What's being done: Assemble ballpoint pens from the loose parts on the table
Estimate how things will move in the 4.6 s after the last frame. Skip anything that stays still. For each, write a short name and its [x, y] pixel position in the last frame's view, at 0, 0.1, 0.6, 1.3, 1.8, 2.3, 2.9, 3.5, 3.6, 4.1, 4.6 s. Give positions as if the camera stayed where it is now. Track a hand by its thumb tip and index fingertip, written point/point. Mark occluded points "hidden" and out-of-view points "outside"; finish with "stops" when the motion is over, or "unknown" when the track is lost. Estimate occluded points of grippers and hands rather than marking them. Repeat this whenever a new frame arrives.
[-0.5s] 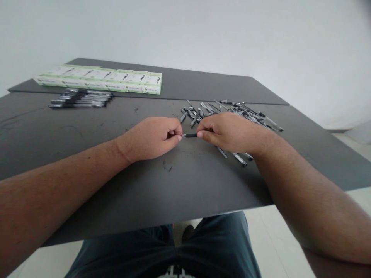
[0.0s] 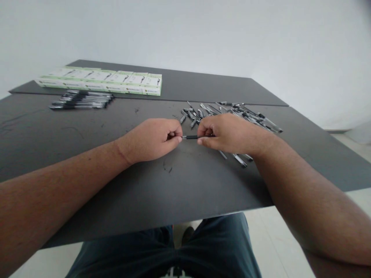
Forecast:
pen barrel with black grip: [192, 137] [192, 137] [192, 137] [193, 131] [192, 132] [192, 132] [191, 134] [192, 134] [192, 135] [192, 134] [194, 127]
left hand: [178, 138]/[177, 140] [178, 139]/[177, 140] [178, 139]/[176, 141] [177, 134]/[177, 136] [177, 134]/[177, 136] [178, 134]/[177, 136] [178, 135]/[177, 137] [178, 136]/[177, 137] [178, 136]/[177, 138] [177, 136]/[177, 138] [174, 131]/[179, 122]
right hand: [200, 140]/[198, 140] [200, 138]/[201, 142] [199, 139]/[198, 140] [199, 132]/[196, 134] [199, 132]/[198, 136] [199, 136]/[196, 134] [198, 136]/[196, 137] [198, 137]/[196, 137] [198, 138]/[198, 139] [199, 138]/[197, 138] [200, 129]/[199, 133]

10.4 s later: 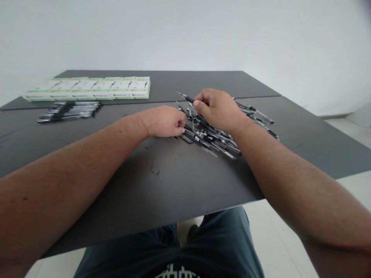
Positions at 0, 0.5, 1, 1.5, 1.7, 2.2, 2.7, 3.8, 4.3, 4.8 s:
pen barrel with black grip: [190, 100] [190, 100] [190, 101] [185, 105] [182, 113] [181, 124] [182, 126] [181, 126] [177, 130] [176, 130]
small silver pen tip cone: hidden hidden hidden [164, 125] [162, 125] [164, 125] [166, 125] [167, 127] [170, 131] [170, 132]
left hand: [180, 130]/[179, 131] [178, 128]/[175, 131] [174, 128]/[175, 130] [158, 125]/[158, 125] [156, 125]/[154, 125] [160, 126]/[160, 124] [161, 127]/[161, 125] [162, 129]/[163, 128] [166, 132]/[167, 132] [166, 132]/[168, 133]
right hand: [195, 104]/[193, 107] [195, 104]/[194, 108] [195, 105]/[193, 108] [189, 109]/[189, 113] [186, 116]/[186, 119] [186, 126]/[185, 127] [187, 128]/[186, 129] [185, 128]/[185, 129] [183, 131]/[183, 134] [182, 130]/[181, 133]

